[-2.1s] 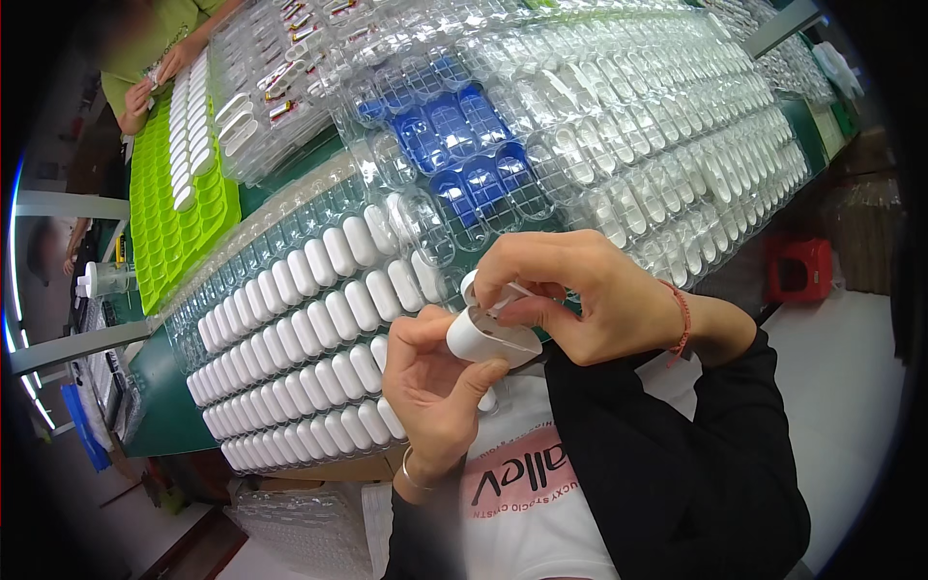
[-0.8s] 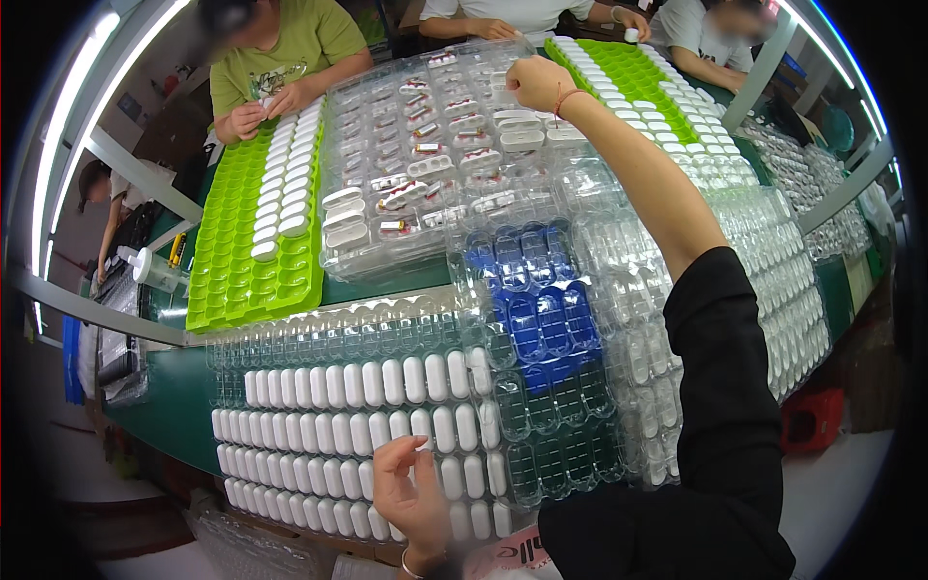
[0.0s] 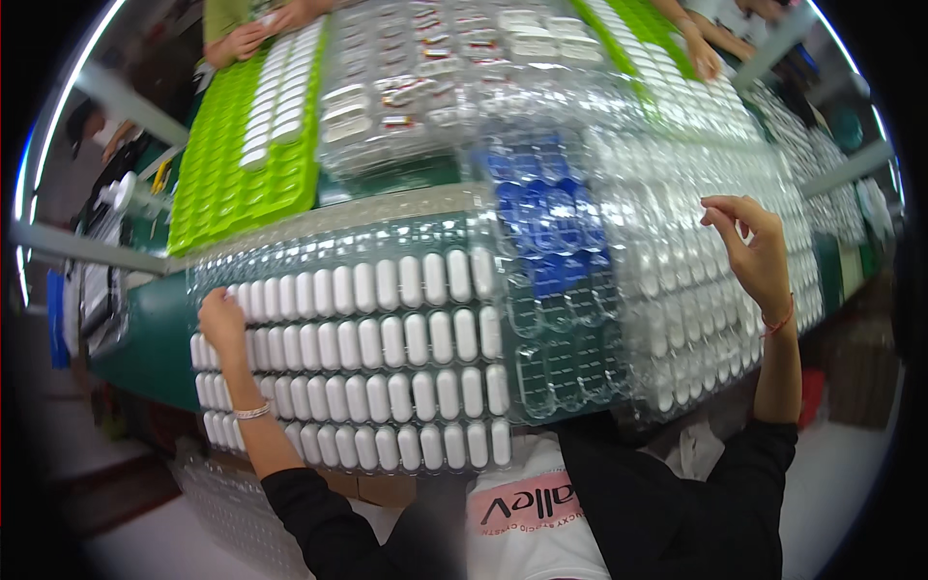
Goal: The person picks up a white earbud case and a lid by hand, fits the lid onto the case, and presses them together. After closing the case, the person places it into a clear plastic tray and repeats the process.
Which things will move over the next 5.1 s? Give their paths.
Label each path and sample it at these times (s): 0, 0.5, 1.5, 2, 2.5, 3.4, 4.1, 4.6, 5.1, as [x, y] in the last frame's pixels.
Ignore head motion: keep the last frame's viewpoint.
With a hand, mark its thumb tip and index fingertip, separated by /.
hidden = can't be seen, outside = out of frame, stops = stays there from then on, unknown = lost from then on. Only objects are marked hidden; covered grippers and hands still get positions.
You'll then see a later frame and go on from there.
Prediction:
white earbud case: [231, 299] [324, 333] [541, 370] [544, 371] [538, 394] [585, 62] [582, 52] stops
white case lid: hidden [750, 310] [574, 332] [569, 336] [553, 353] [597, 45] [581, 41] stops
white earbud case: [244, 302] [244, 302] [244, 302] [244, 302] [244, 302] [244, 302] [244, 304] [437, 386] [537, 391]
left hand: [229, 300]/[223, 294] [329, 357]/[308, 327] [543, 396]/[516, 336] [546, 397]/[520, 343] [549, 420]/[519, 371] [482, 363]/[466, 327] [246, 312]/[236, 305] [421, 392]/[413, 376] [534, 406]/[501, 366]
right hand: [715, 215]/[710, 206] [744, 315]/[750, 309] [584, 357]/[584, 339] [579, 371]/[580, 349] [581, 377]/[566, 364] [599, 72]/[589, 62] [635, 79]/[633, 78] [759, 300]/[762, 302] [760, 289]/[762, 288]

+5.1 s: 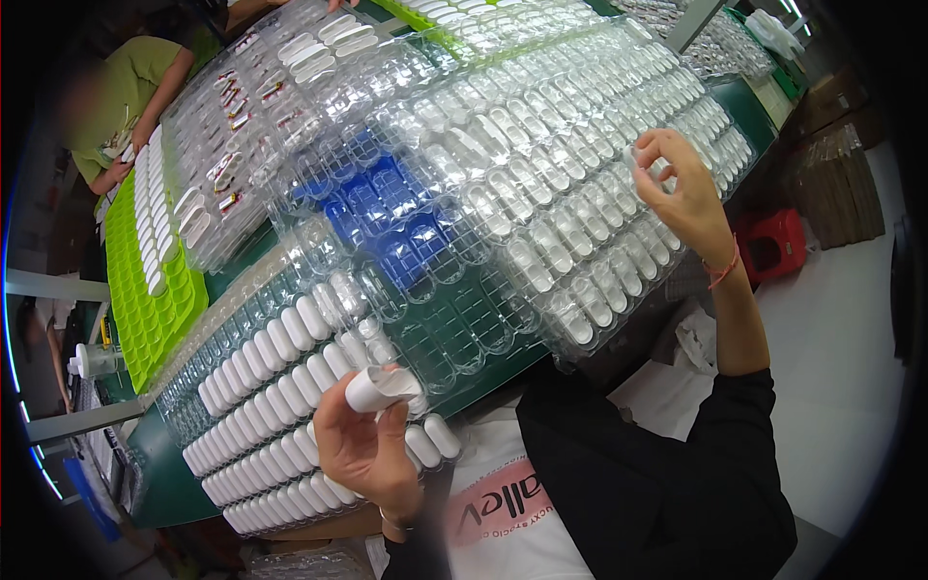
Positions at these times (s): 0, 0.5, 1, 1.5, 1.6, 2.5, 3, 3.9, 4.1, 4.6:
white earbud case: [383, 389] [393, 369] [397, 372] [380, 384] [370, 379] [356, 32] hidden hidden hidden hidden
white case lid: [642, 157] [397, 325] [397, 328] [364, 345] [367, 333] [345, 28] hidden hidden hidden hidden
white earbud case: [206, 399] [206, 399] [206, 399] [206, 399] [206, 399] [206, 399] [199, 398] [418, 366] [425, 347] [400, 356]
white case lid: hidden hidden hidden hidden hidden hidden hidden [627, 171] [501, 261] [380, 326]
left hand: [399, 401]/[345, 377] [399, 391]/[369, 344] [415, 392]/[373, 355] [395, 400]/[366, 367] [398, 389]/[367, 361] [279, 422]/[261, 410] [204, 406]/[190, 400] [430, 384]/[383, 341] [429, 369]/[395, 321] [410, 375]/[381, 334]
right hand: [641, 163]/[643, 160] [427, 341]/[400, 328] [446, 340]/[400, 341] [413, 359]/[383, 348] [403, 393]/[378, 373] [353, 30]/[350, 33] [521, 75]/[517, 76] [613, 170]/[619, 176] [517, 254]/[504, 244] [434, 337]/[413, 319]

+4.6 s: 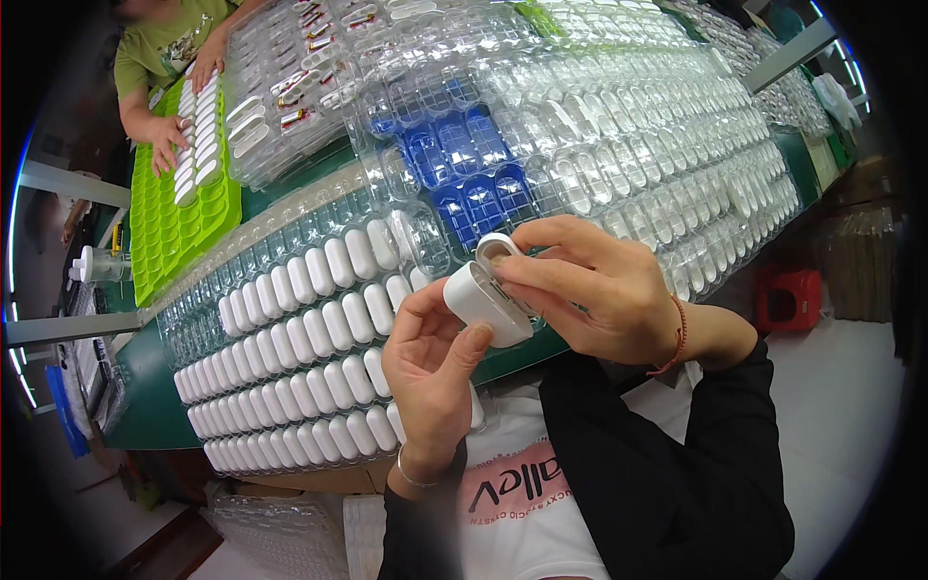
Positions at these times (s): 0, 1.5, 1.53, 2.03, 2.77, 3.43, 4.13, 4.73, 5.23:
white earbud case: [486, 304] [449, 314] [442, 316] [227, 102] [220, 112] hidden hidden hidden hidden
white case lid: [500, 261] [448, 268] [440, 268] [220, 90] [217, 105] hidden hidden hidden hidden
white earbud case: [228, 316] [228, 316] [228, 316] [228, 316] [221, 313] [437, 327] [479, 296] [484, 294] [490, 311]
white case lid: hidden hidden hidden hidden hidden [751, 194] [502, 245] [501, 248] [504, 264]
left hand: [484, 328]/[455, 280] [461, 338]/[424, 300] [455, 337]/[415, 301] [334, 355]/[304, 336] [225, 320]/[211, 309] [426, 339]/[415, 321] [474, 318]/[446, 273] [489, 323]/[449, 284] [492, 333]/[452, 294]
right hand: [519, 293]/[510, 268] [503, 319]/[478, 291] [495, 333]/[469, 303] [258, 92]/[255, 92] [425, 81]/[422, 75] [740, 199]/[744, 194] [518, 275]/[506, 251] [537, 292]/[515, 260] [532, 308]/[513, 279]

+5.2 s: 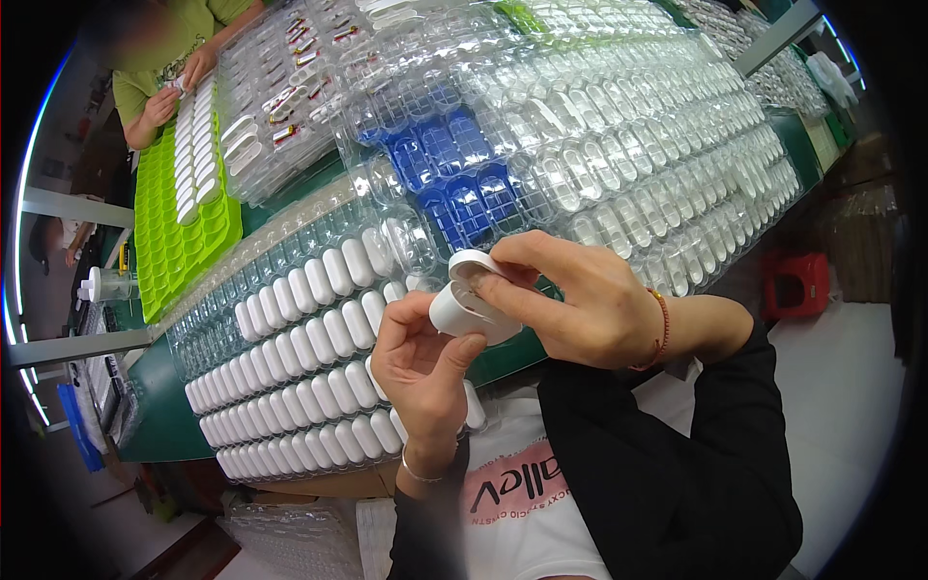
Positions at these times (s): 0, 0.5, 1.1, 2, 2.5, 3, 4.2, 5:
white earbud case: [471, 315] [417, 283] outside outside outside hidden hidden hidden
white case lid: [476, 270] [423, 237] outside outside outside hidden hidden hidden
white earbud case: [244, 320] [244, 320] [244, 320] [448, 345] [480, 326] [456, 314] [400, 339] [232, 125]
white case lid: hidden hidden hidden [743, 171] [674, 162] [464, 267] [373, 303] [225, 117]
left hand: [478, 335]/[439, 299] [442, 311]/[404, 274] [310, 360]/[287, 345] [447, 356]/[429, 337] [491, 341]/[467, 310] [459, 339]/[424, 294] [406, 359]/[373, 319] [306, 377]/[277, 361]
right hand: [517, 310]/[494, 282] [471, 307]/[451, 283] [446, 3]/[443, 2] [740, 175]/[744, 170] [668, 158]/[661, 162] [493, 284]/[482, 268] [443, 319]/[400, 307] [245, 115]/[237, 113]

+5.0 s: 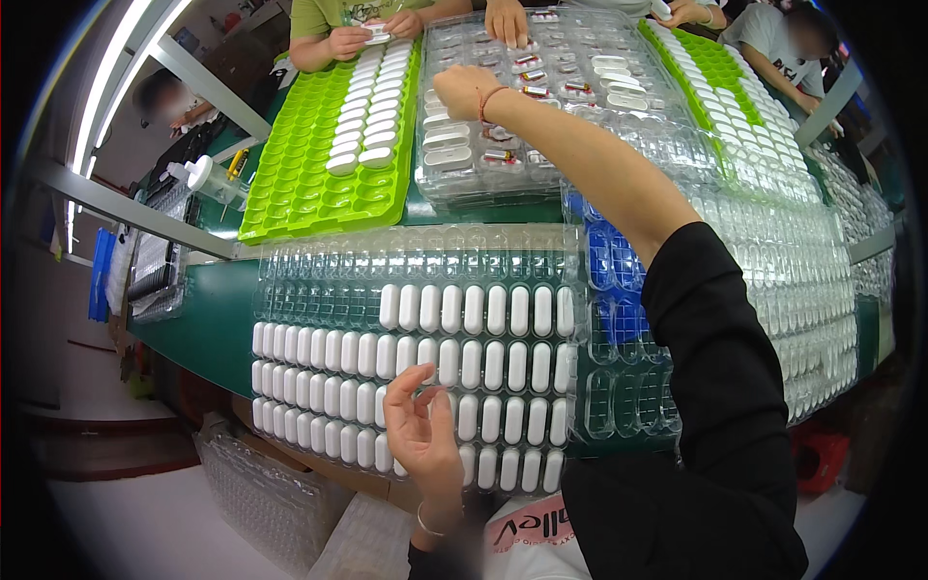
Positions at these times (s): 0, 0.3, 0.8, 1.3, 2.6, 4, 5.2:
white earbud case: [439, 107] [461, 105] hidden hidden hidden hidden hidden
white case lid: [436, 96] [460, 95] hidden hidden hidden hidden hidden
white earbud case: [389, 306] [394, 298] [531, 364] [651, 403] hidden [703, 165] [689, 97]
white case lid: hidden hidden [834, 343] [839, 342] [712, 387] [718, 150] [692, 88]
white earbud case: [409, 307] [409, 307] [409, 307] [409, 307] [409, 307] [409, 307] [440, 301]
left hand: [443, 397]/[421, 370] [391, 318]/[380, 299] [521, 389]/[529, 340] [651, 424]/[643, 368] unknown
right hand: [455, 105]/[445, 98] [513, 107]/[510, 105] [830, 341]/[834, 338] [830, 340]/[833, 339] [698, 410]/[702, 391] [713, 181]/[708, 170] [811, 318]/[812, 311]

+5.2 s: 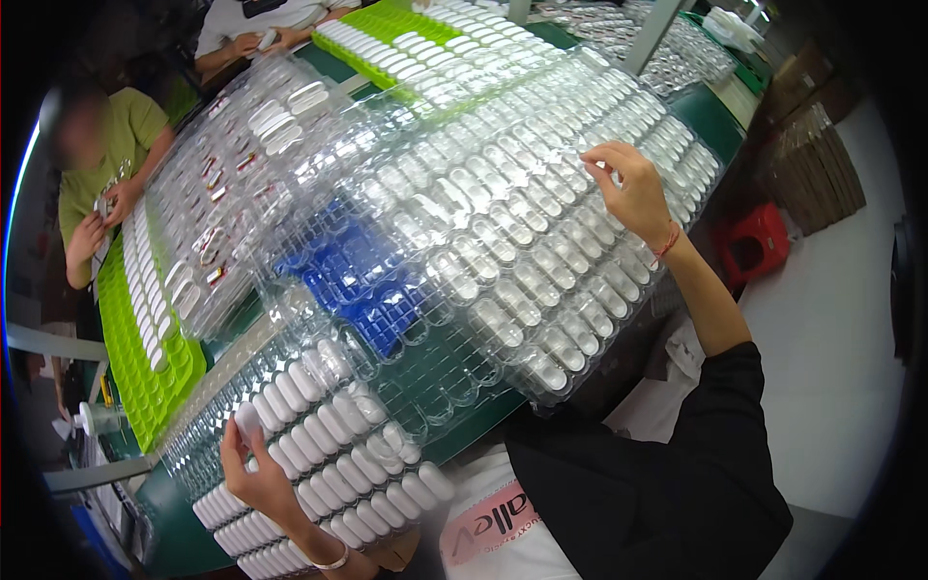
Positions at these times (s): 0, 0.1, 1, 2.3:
white earbud case: [246, 419] [275, 423] [401, 414] [340, 236]
white case lid: hidden [649, 163] [402, 362] [328, 211]
left hand: [251, 435]/[230, 422] [281, 439]/[258, 422] [402, 432]/[377, 394] [350, 432]/[321, 406]
right hand: [592, 169]/[588, 163] [647, 163]/[647, 157] [436, 356]/[406, 346] [381, 246]/[370, 237]

